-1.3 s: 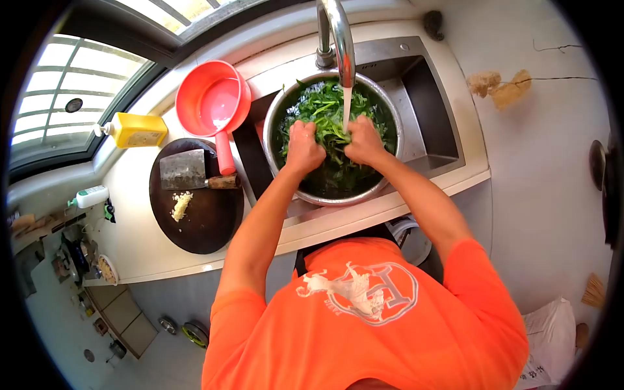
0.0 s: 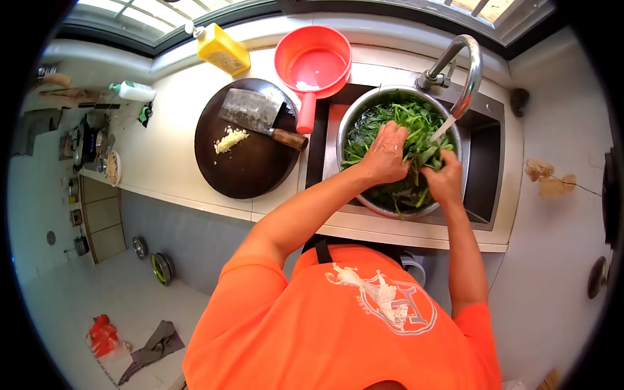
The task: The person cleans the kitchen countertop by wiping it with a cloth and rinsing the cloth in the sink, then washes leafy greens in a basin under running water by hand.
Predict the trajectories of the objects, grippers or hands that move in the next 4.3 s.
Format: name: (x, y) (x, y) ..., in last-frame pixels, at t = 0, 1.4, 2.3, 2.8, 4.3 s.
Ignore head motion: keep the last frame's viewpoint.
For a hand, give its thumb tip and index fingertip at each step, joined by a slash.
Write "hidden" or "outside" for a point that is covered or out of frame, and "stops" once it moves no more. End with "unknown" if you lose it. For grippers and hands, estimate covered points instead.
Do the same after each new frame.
pile of loose leafy greens: (400, 146) (398, 146) (414, 140) (401, 146) (397, 155)
left hand: (405, 160)/(402, 140) (391, 161)/(371, 127) (406, 144)/(408, 127) (388, 180)/(386, 139) (405, 154)/(395, 108)
right hand: (426, 167)/(430, 155) (405, 166)/(409, 123) (433, 157)/(436, 144) (398, 187)/(412, 155) (455, 151)/(440, 110)

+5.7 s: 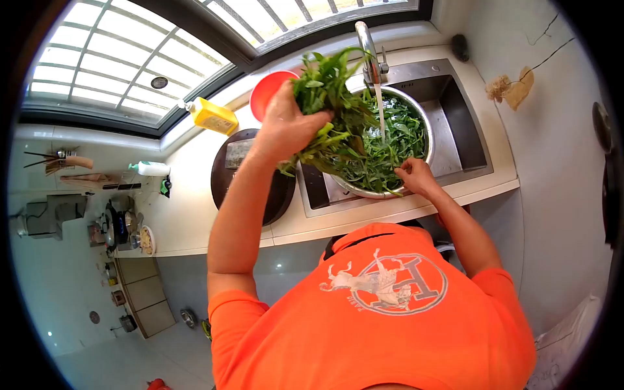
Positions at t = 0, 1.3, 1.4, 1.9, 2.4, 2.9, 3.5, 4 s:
bunch of leafy greens: (327, 107) (282, 95) stops
left hand: (327, 113)/(311, 90) (287, 106)/(271, 95) (290, 108)/(278, 98) (295, 101)/(283, 91) (369, 158)/(355, 124) (366, 148)/(366, 136) (360, 145)/(358, 128) (362, 178)/(363, 166)
right hand: (396, 170)/(404, 172) (400, 167)/(407, 167) (400, 167)/(407, 167) (400, 166)/(408, 160) (388, 180)/(391, 140) (392, 149)/(389, 140) (403, 142)/(399, 130) (397, 176)/(387, 149)

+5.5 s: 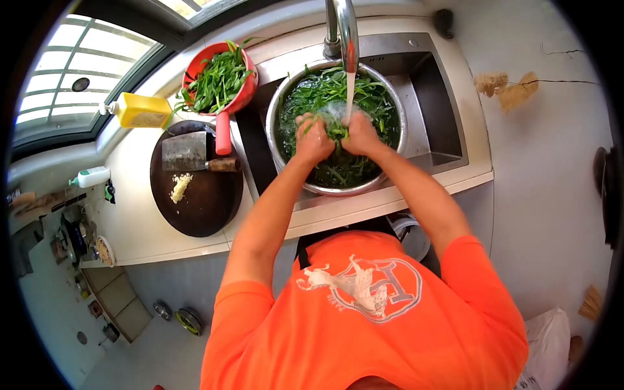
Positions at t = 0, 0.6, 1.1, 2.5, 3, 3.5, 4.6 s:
bunch of leafy greens: hidden hidden hidden (310, 139) (272, 121) (186, 88) (184, 59)
left hand: (324, 138)/(322, 126) (323, 136)/(318, 116) (319, 139)/(315, 120) (322, 148)/(324, 114) (269, 122)/(262, 70) (162, 69)/(166, 28) (163, 41)/(159, 35)
right hand: (343, 139)/(343, 128) (364, 123)/(363, 103) (359, 158)/(352, 124) (325, 138)/(303, 129) (377, 128)/(381, 122) (323, 163)/(345, 118) (355, 152)/(360, 138)

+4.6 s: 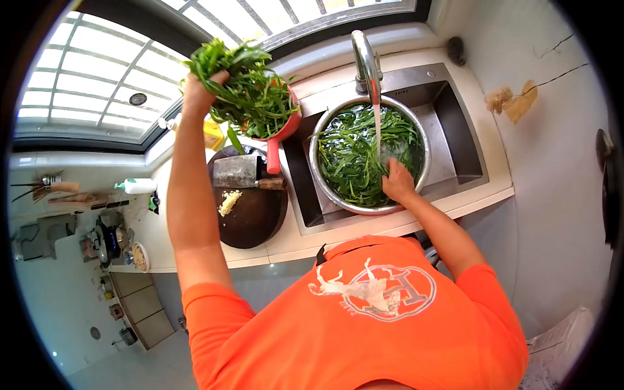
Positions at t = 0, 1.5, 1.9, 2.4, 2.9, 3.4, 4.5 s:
bunch of leafy greens: (244, 90) (265, 107) stops
left hand: (226, 73)/(221, 68) (265, 116)/(253, 99) (245, 92)/(234, 106) (245, 78)/(251, 105) (358, 178)/(337, 134) (356, 161)/(362, 143) (331, 111)/(327, 112)
right hand: (386, 175)/(390, 163) (392, 174)/(395, 163) (385, 175)/(391, 161) (386, 178)/(391, 166) (384, 172)/(371, 153) (389, 152)/(380, 133) (381, 125)/(376, 113)

